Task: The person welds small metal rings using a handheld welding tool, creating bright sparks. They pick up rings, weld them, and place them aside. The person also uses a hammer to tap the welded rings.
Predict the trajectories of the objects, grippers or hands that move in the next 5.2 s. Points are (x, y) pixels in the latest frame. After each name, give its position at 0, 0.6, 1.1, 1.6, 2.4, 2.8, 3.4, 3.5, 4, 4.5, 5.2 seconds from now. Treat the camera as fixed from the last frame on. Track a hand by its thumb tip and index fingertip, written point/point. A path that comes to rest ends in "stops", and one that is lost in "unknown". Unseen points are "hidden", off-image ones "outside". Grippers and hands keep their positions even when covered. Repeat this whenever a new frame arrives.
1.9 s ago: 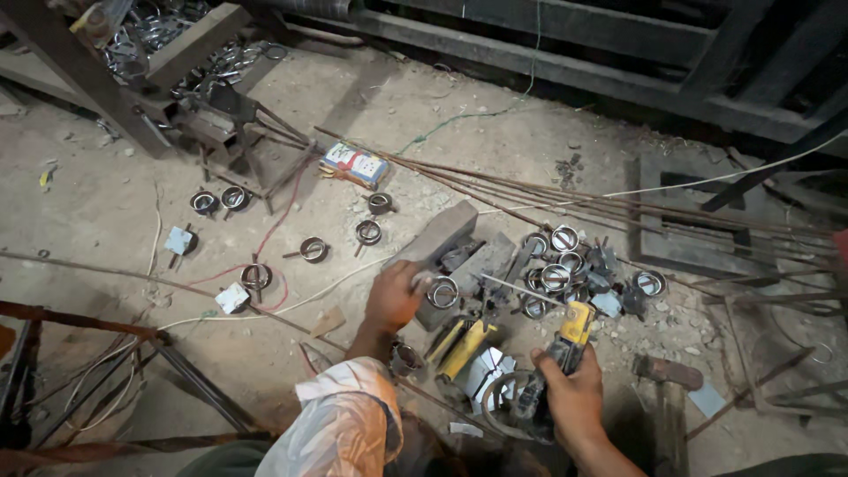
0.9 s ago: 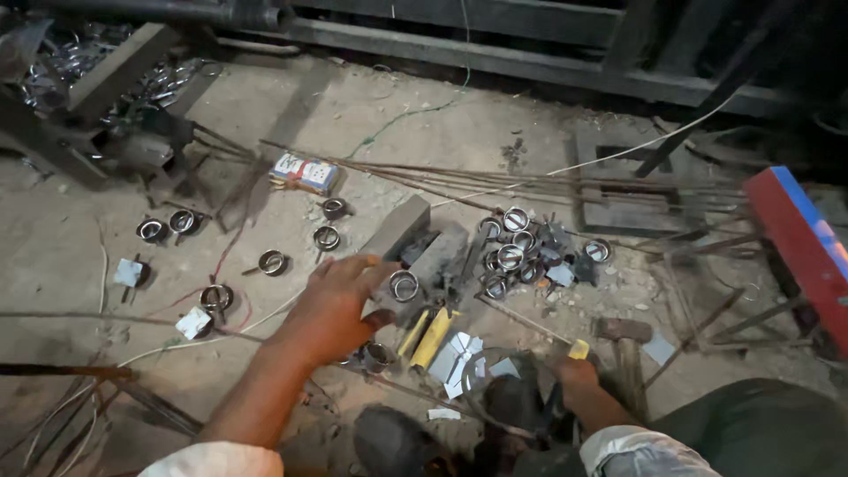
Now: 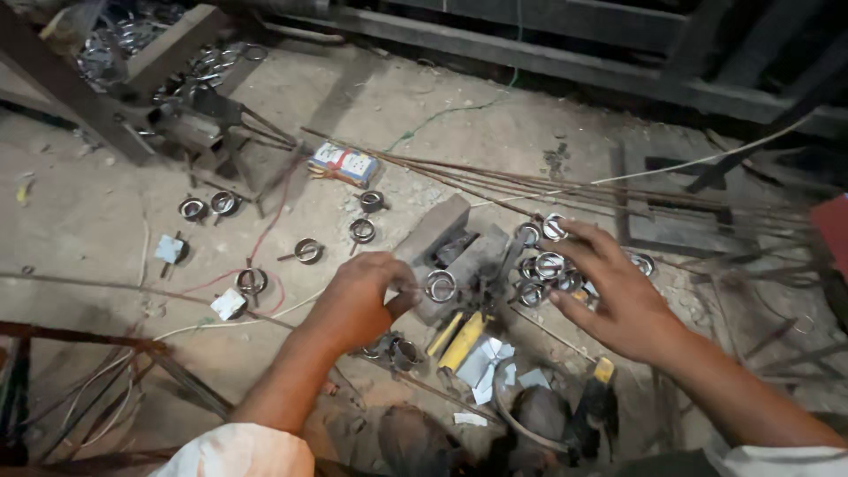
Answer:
left hand: (420, 298)/(409, 281) (409, 299)/(416, 281) (467, 333)/(467, 318) (443, 318)/(437, 308) (392, 294)/(385, 291) (354, 262)/(342, 254) (358, 266)/(335, 245) (378, 277)/(367, 254) (365, 265)/(346, 262) (317, 247)/(308, 244) (571, 378)/(562, 357)
right hand: (555, 296)/(548, 243) (545, 333)/(531, 298) outside/(358, 448) outside outside outside/(335, 431) outside outside outside (433, 409)/(437, 380) (525, 176)/(511, 184)

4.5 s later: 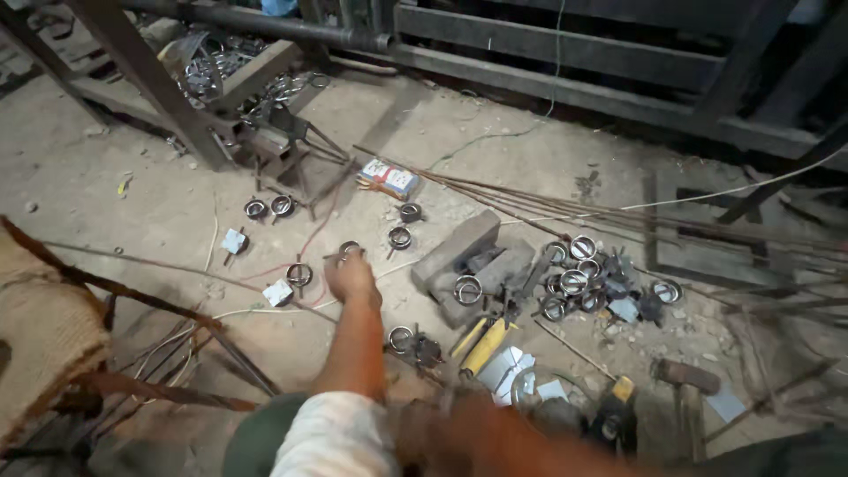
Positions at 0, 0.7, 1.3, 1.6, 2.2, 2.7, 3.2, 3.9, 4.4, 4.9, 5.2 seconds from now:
left hand: (352, 247)/(345, 245) (567, 357)/(561, 342) (570, 346)/(559, 325) (578, 345)/(561, 334) (563, 355)/(554, 334) (605, 434)/(592, 381) outside/(640, 417) (657, 457)/(670, 433) (614, 475)/(647, 407) (436, 308)/(432, 297) (435, 309)/(430, 300)
right hand: (446, 389)/(451, 364) (538, 195)/(525, 202) (527, 209)/(514, 215) (522, 217)/(511, 224) (528, 228)/(514, 234) (573, 220)/(552, 224) (578, 223)/(558, 229) (465, 308)/(467, 296) (551, 270)/(547, 276) (588, 400)/(597, 406) (594, 396)/(604, 403)

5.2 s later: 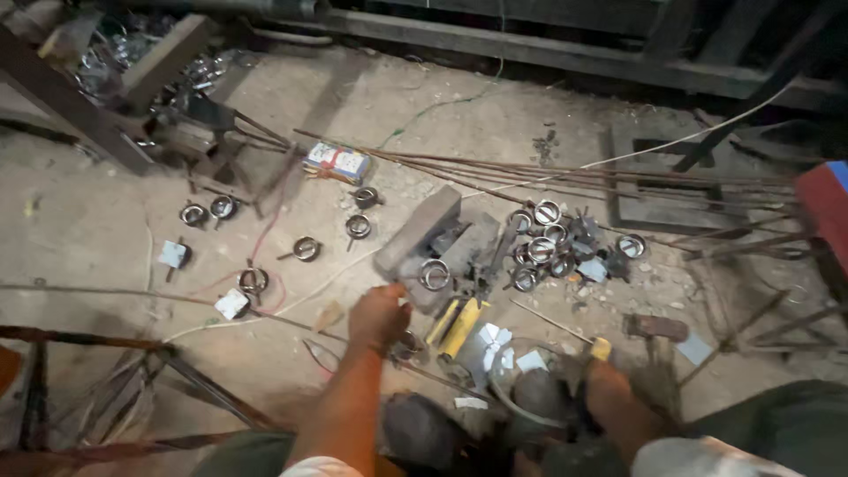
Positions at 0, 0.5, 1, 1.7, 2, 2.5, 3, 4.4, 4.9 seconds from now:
yellow and black welding electrode holder: (595, 372) (590, 288) (568, 288) (550, 302) (545, 307) (545, 304) (556, 301) (550, 309) (552, 302)
small metal ring with cross pin: (435, 274) (429, 267) (440, 260) (439, 260) (439, 259) (440, 256) (441, 257) hidden (442, 256)
left hand: (408, 307)/(402, 297) (427, 290)/(423, 268) (433, 286)/(428, 277) (430, 288)/(429, 281) (429, 285)/(436, 272) (429, 283)/(439, 264) (436, 277)/(436, 272) (439, 277)/(431, 280) (434, 280)/(440, 266)
right hand: (580, 367)/(590, 373) (583, 291)/(597, 300) (551, 291)/(560, 288) (524, 306)/(539, 303) (521, 309)/(534, 307) (520, 306)/(532, 304) (528, 304)/(542, 298) (534, 316)/(544, 309) (528, 303)/(542, 297)

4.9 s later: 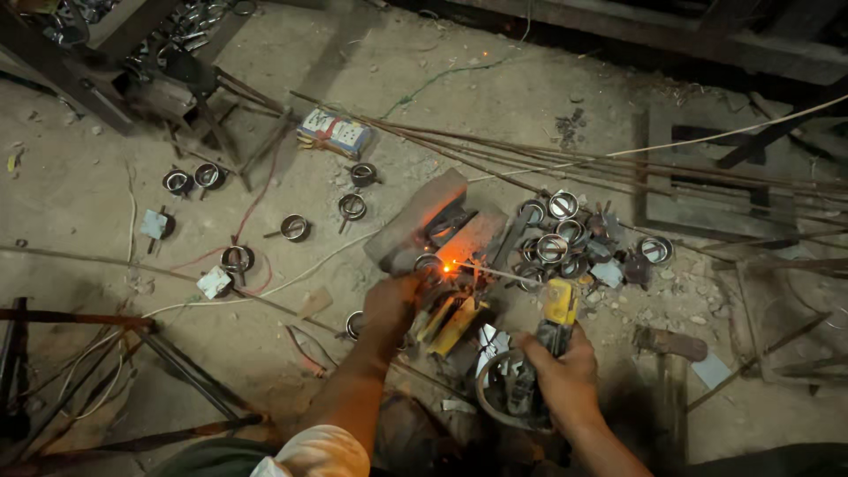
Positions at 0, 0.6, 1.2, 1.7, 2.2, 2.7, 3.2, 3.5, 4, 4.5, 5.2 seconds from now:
yellow and black welding electrode holder: (550, 338) (546, 340) (564, 330) (569, 332) (568, 331) (569, 330) (568, 331) (568, 332) (570, 332) (554, 337) (556, 338)
left hand: (420, 291)/(428, 273) (426, 282)/(424, 266) (428, 287)/(425, 273) (421, 292)/(415, 249) (409, 294)/(406, 283) (419, 295)/(406, 296) (436, 303)/(423, 302) (411, 298)/(411, 286) (420, 293)/(421, 288) (405, 300)/(408, 245) (430, 293)/(417, 240)
right hand: (521, 336)/(538, 330) (523, 341)/(534, 327) (539, 329)/(554, 322) (540, 326)/(555, 323) (540, 326)/(554, 322) (541, 326)/(554, 324) (541, 328)/(555, 323) (542, 327)/(557, 322) (544, 327)/(558, 324) (523, 334)/(537, 332) (526, 333)/(542, 329)

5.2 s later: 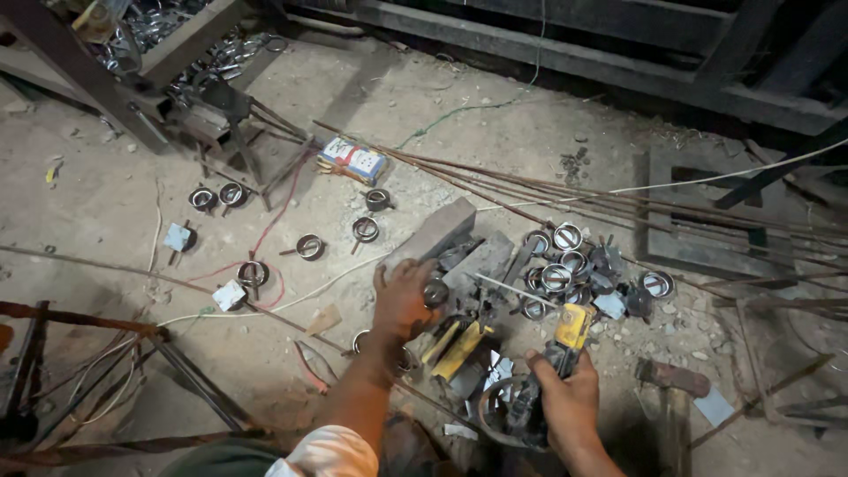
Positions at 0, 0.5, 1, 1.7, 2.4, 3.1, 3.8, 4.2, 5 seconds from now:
yellow and black welding electrode holder: (560, 360) (560, 359) (549, 352) (546, 355) (547, 357) (543, 357) (560, 355) (560, 355) (575, 377)
left hand: (440, 313)/(430, 262) (425, 316)/(422, 269) (428, 316)/(428, 278) (432, 314)/(426, 275) (432, 313)/(418, 254) (427, 292)/(417, 247) (440, 310)/(416, 250) (437, 315)/(419, 252) (426, 312)/(422, 254)
right hand: (532, 354)/(547, 351) (532, 358)/(544, 354) (525, 353)/(535, 347) (531, 361)/(540, 351) (521, 357)/(534, 352) (517, 364)/(531, 355) (532, 354)/(552, 344) (534, 353)/(553, 346) (566, 367)/(569, 366)

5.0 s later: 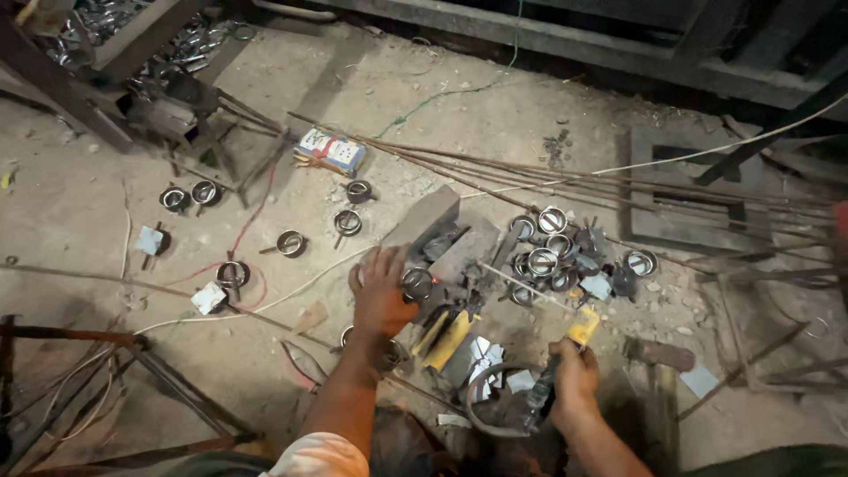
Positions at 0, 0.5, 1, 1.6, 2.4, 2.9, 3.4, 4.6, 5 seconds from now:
yellow and black welding electrode holder: (566, 356) (587, 396) (576, 415) stops
small metal ring with cross pin: (416, 284) (416, 282) (419, 283) (406, 281) (386, 370) stops
left hand: (414, 304)/(406, 244) (411, 295)/(407, 263) (413, 290)/(414, 286) (392, 287)/(391, 286) (303, 315)/(300, 294) (338, 317)/(336, 291) (340, 318)/(340, 291) (341, 316)/(341, 290) (338, 305)/(338, 285)
right hand: (557, 347)/(559, 346) (579, 382)/(580, 389) (556, 351)/(607, 335) (545, 338)/(580, 310) (548, 344)/(558, 317) (503, 353)/(497, 334) (483, 360)/(482, 342) (482, 353)/(482, 334) (486, 351)/(485, 331)

